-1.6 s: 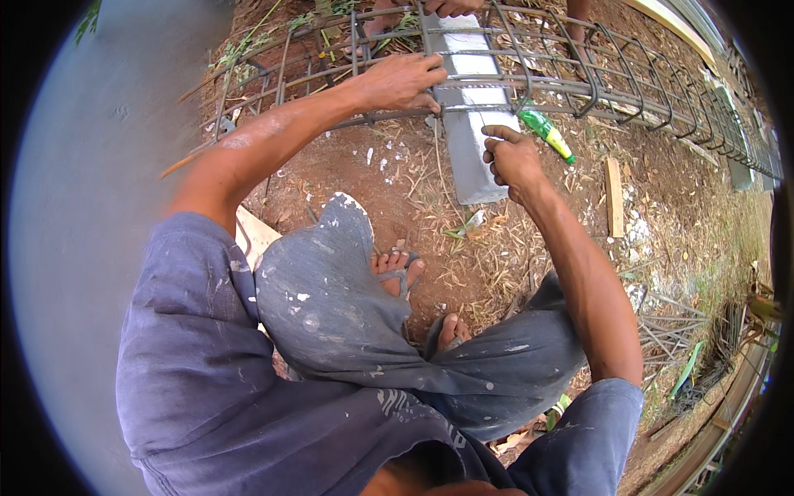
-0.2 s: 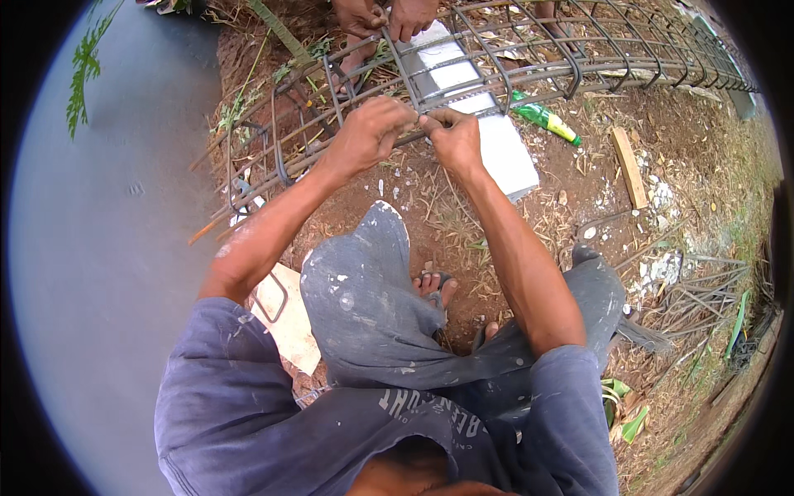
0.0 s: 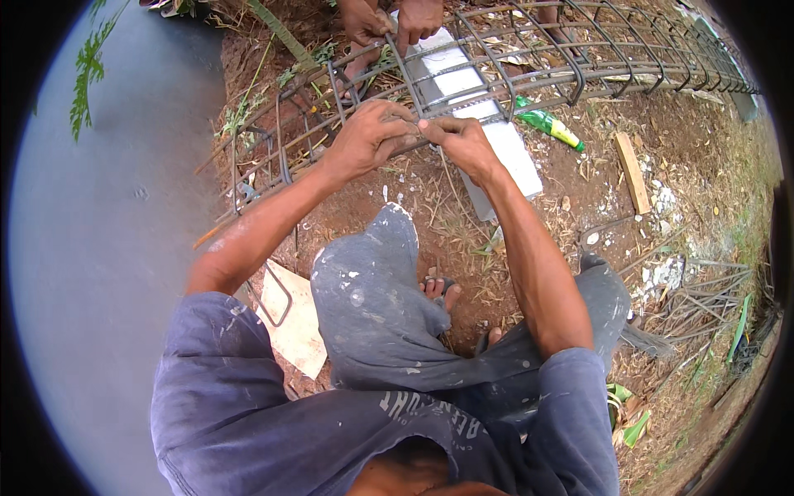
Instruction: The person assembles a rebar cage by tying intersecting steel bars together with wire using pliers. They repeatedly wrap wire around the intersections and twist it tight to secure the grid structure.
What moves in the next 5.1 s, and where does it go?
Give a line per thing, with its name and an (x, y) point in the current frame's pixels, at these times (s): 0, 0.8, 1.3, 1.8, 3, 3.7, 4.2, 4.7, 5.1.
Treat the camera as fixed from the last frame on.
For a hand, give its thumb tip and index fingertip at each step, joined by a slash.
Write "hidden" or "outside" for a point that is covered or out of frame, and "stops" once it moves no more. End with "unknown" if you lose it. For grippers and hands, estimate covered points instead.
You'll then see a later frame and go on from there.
long steel pliers: (607, 224) (607, 224) (607, 224) (607, 224) (607, 224) (590, 248) (692, 246) (675, 185) (482, 89)
thin piece of tie wire: (418, 125) (423, 125) (432, 129) (439, 128) (447, 131) (453, 138) (448, 121) (467, 124) (476, 114)
left hand: (404, 143)/(414, 131) (410, 120)/(412, 125) (414, 109)/(410, 112) (418, 120)/(423, 112) (416, 114)/(413, 97) (412, 117)/(407, 103) (423, 119)/(420, 107) (476, 155)/(485, 132) (490, 153)/(497, 136)
right hand: (421, 125)/(426, 134) (421, 128)/(430, 132) (442, 133)/(450, 141) (459, 140)/(464, 143) (582, 139)/(574, 146) (582, 255)/(592, 240) (696, 264)/(701, 259) (661, 173)/(664, 174) (533, 94)/(510, 82)

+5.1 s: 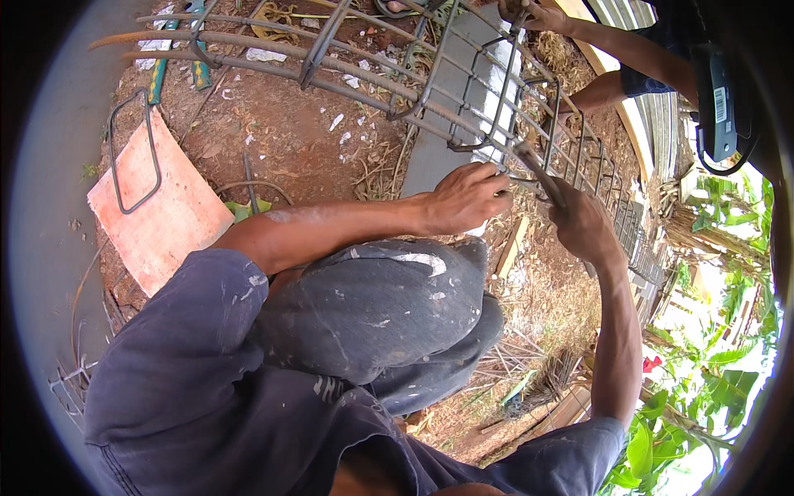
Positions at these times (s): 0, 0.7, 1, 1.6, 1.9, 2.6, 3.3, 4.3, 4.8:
long steel pliers: (546, 181) (534, 174) (544, 217) (509, 207) (498, 206) (509, 222) (505, 212) (499, 229) (492, 249)
thin piece of tie wire: (509, 171) (500, 154) (497, 153) (492, 152) (488, 151) (489, 151) (490, 156) (510, 165) (493, 170)
left hand: (491, 204)/(505, 198) (504, 198)/(528, 189) (534, 194)/(542, 181) (519, 232)/(526, 225) (504, 237)/(516, 233) (526, 238)/(538, 236) (509, 234)/(504, 228) (494, 208)/(491, 203) (475, 221)/(476, 213)
right hand: (560, 211)/(550, 182) (551, 189)/(548, 183) (530, 210)/(537, 207) (501, 255)/(501, 263) (483, 249)/(482, 258) (497, 266)/(502, 271) (510, 255)/(516, 251) (495, 257)/(510, 231) (490, 276)/(497, 252)

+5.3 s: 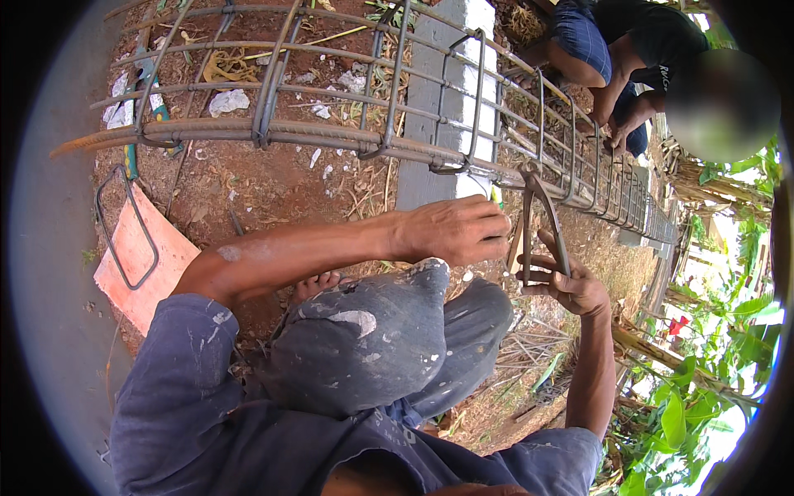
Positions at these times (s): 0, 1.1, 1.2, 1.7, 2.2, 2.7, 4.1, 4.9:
long steel pliers: (541, 226) (528, 216) (537, 214) (545, 180) (454, 66) (492, 267) hidden hidden
thin piece of tie wire: (481, 190) (523, 215) (522, 218) (530, 241) (533, 244) (452, 328) hidden hidden
bundle of grey tie wire: hidden hidden hidden hidden hidden hidden (449, 341) (501, 311)
left hand: (480, 252)/(488, 245) (509, 246)/(521, 237) (510, 242)/(523, 233) (505, 229)/(516, 232) (500, 237)/(513, 234) (427, 300)/(439, 300) (463, 147)/(468, 128) (485, 271)/(485, 257)
right hand: (553, 279)/(536, 235) (557, 254)/(550, 217) (563, 249)/(562, 225) (598, 199)/(596, 195) (556, 97)/(568, 99) (504, 309)/(510, 297) (443, 330)/(427, 332) (510, 308)/(501, 304)

